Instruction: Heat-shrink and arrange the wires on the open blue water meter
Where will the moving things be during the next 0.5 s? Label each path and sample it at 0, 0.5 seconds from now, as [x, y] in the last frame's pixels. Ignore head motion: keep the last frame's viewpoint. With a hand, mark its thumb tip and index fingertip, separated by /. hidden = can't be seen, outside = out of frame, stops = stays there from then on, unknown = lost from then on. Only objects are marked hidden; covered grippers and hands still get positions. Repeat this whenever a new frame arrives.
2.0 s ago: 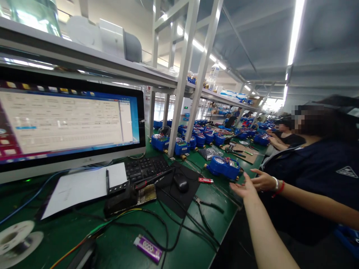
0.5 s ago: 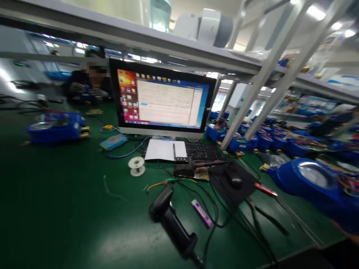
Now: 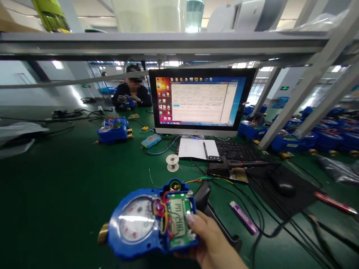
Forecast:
open blue water meter: [151, 223] [153, 210]

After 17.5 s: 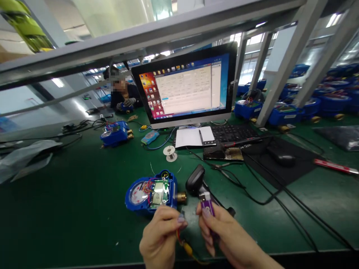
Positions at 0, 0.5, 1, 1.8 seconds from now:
purple lighter: [208, 208] [201, 227] stops
left hand: [180, 223]/[184, 227] [185, 230]/[190, 233] [183, 224]/[186, 229] [182, 223]/[185, 228]
right hand: [205, 209]/[201, 216] [198, 207]/[203, 242] [197, 211]/[202, 242] [196, 206]/[202, 242]

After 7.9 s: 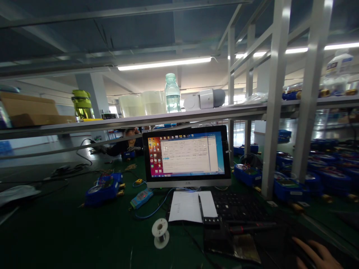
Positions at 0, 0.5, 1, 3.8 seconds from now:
black computer mouse: hidden hidden outside [304, 254]

